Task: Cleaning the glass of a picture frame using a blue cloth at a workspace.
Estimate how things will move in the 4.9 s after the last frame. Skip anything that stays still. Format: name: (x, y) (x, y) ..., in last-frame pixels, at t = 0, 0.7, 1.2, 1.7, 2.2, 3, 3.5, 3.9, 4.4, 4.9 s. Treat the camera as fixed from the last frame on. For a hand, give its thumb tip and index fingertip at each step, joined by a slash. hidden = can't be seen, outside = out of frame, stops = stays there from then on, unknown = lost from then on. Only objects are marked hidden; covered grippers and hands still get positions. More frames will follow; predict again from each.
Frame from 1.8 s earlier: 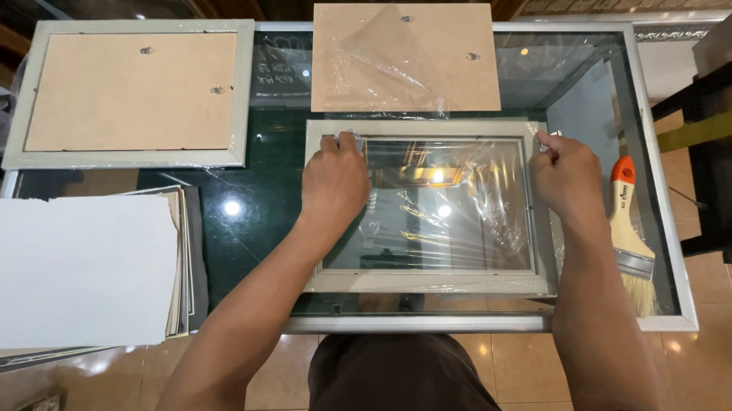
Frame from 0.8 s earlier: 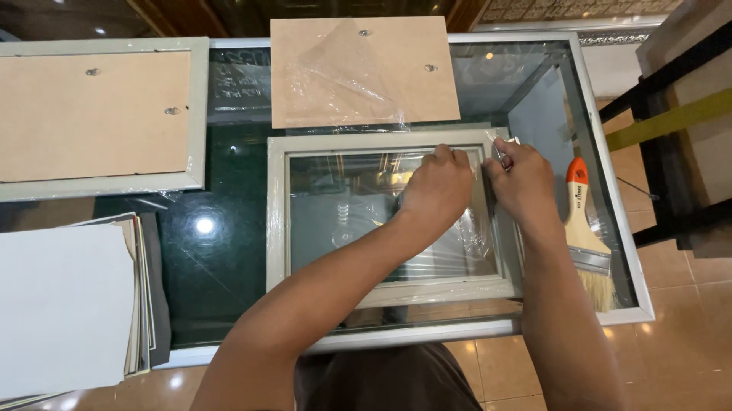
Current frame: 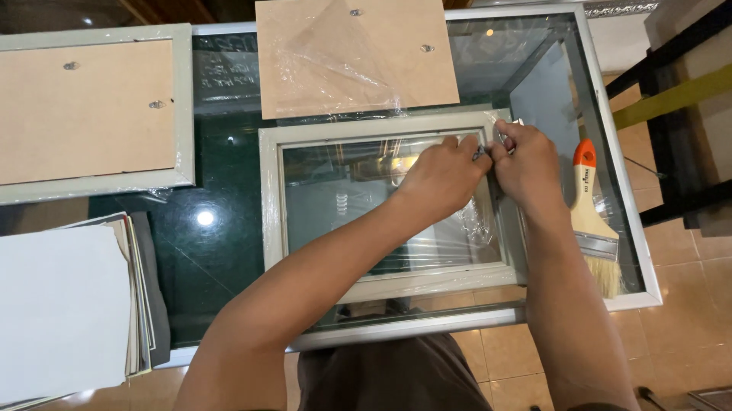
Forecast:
blue cleaning cloth: (479, 153) (484, 251) (322, 244) (365, 247) (453, 188) (327, 170) (458, 158) (320, 178) (314, 168) (468, 158)
left hand: (467, 168)/(477, 166) (473, 242)/(481, 261) (303, 258)/(329, 247) (362, 256)/(353, 246) (305, 276)/(283, 232) (333, 319)/(270, 237) (340, 318)/(268, 240) (340, 316)/(256, 239) (334, 317)/(259, 239) (331, 322)/(262, 242)
right hand: (494, 144)/(498, 127) (488, 147)/(493, 131) (491, 148)/(497, 130) (338, 300)/(372, 208) (463, 197)/(457, 162) (358, 199)/(324, 170) (474, 183)/(459, 149) (318, 207)/(319, 171) (326, 180)/(313, 164) (470, 172)/(467, 145)

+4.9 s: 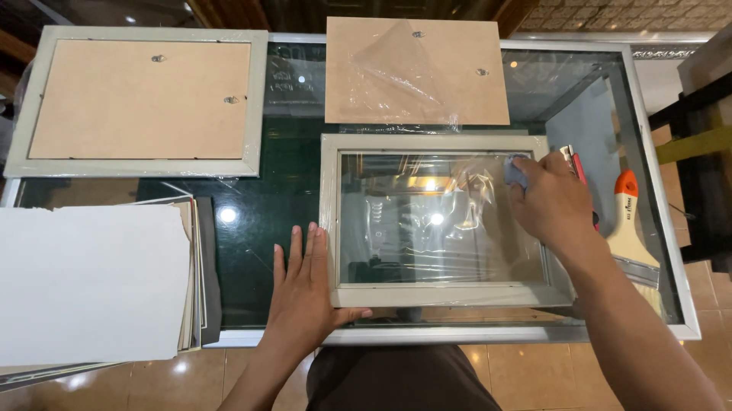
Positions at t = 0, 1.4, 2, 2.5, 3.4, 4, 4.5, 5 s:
blue cleaning cloth: (517, 172) (368, 198) (470, 176) (349, 167) (415, 181) (461, 186) (356, 194) (510, 248)
right hand: (519, 186)/(516, 161) (372, 223)/(363, 196) (470, 192)/(470, 168) (352, 177)/(342, 167) (417, 198)/(408, 180) (457, 203)/(456, 176) (356, 210)/(343, 189) (517, 265)/(496, 246)

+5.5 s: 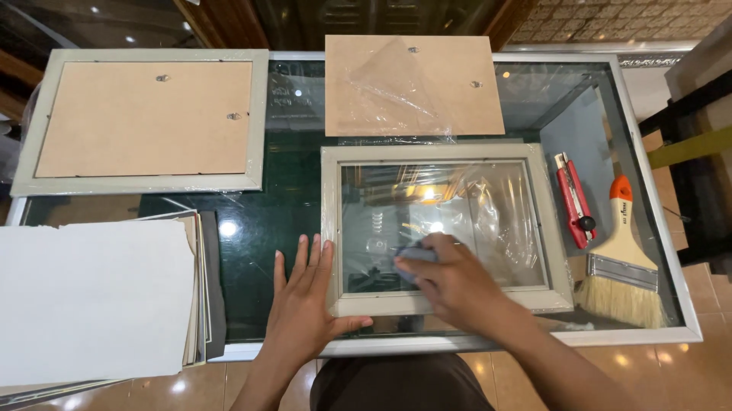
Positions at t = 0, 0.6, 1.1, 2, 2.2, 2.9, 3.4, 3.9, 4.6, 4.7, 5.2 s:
blue cleaning cloth: (413, 261) (505, 219) (375, 215) (354, 181) (358, 225) (415, 226) (487, 190) (373, 199) (429, 211) (382, 231) (450, 192)
right hand: (418, 277)/(395, 261) (506, 234)/(497, 209) (374, 234)/(359, 213) (360, 204)/(345, 174) (363, 241)/(349, 222) (413, 248)/(405, 217) (490, 205)/(481, 180) (377, 216)/(361, 192) (426, 197)/(437, 205) (381, 256)/(371, 227) (450, 203)/(441, 182)

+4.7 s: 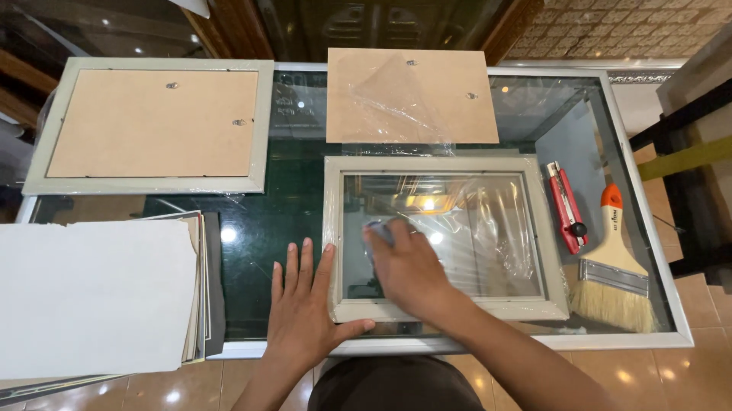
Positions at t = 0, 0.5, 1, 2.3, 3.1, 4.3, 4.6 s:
blue cleaning cloth: (379, 235) (446, 197) (356, 247) (401, 337) (430, 334) (436, 367) (507, 233)
left hand: (374, 323)/(328, 246) (375, 323)/(331, 247) (374, 324)/(330, 248) (381, 325)/(366, 316) (451, 382)/(424, 293) (425, 330)/(411, 264) (384, 312)/(328, 229)
right hand: (378, 259)/(368, 231) (446, 208)/(438, 188) (355, 264)/(345, 245) (418, 375)/(400, 310) (439, 340)/(428, 305) (429, 374)/(427, 341) (504, 248)/(496, 235)

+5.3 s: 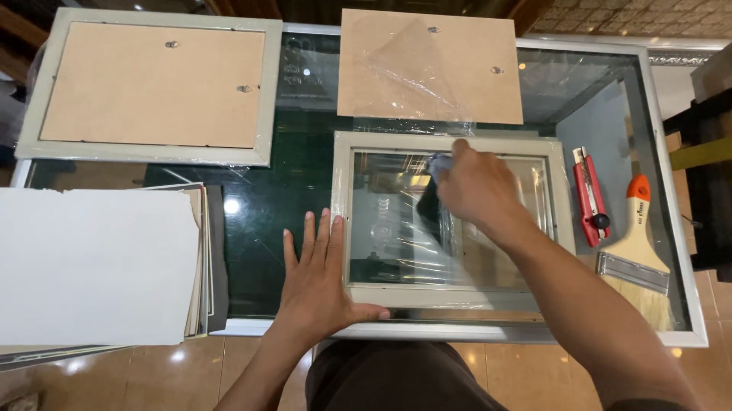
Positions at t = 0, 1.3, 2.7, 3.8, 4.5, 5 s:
blue cleaning cloth: (440, 168) (478, 241) (516, 174) (360, 154) (527, 162) (522, 241)
right hand: (439, 170)/(453, 164) (483, 253)/(491, 243) (523, 172)/(523, 166) (370, 164)/(358, 156) (536, 167)/(525, 151) (529, 252)/(518, 229)

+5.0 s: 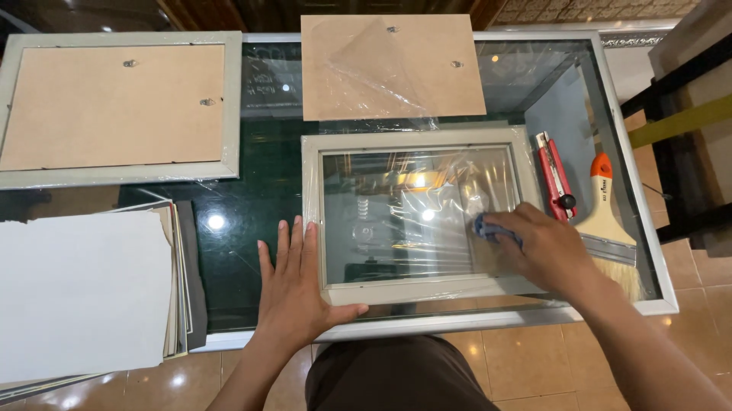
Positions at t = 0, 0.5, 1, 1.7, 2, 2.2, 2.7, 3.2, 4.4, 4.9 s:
blue cleaning cloth: (493, 228) (435, 257) (444, 234) (337, 233) (505, 201) (448, 194) (450, 187) (354, 188) (329, 158) (347, 270)
right hand: (500, 238)/(488, 217) (446, 264)/(429, 247) (440, 237)/(436, 227) (343, 243)/(347, 230) (509, 207)/(518, 198) (443, 201)/(459, 195) (457, 198)/(461, 182) (365, 198)/(367, 190) (337, 163)/(337, 148) (364, 282)/(351, 266)

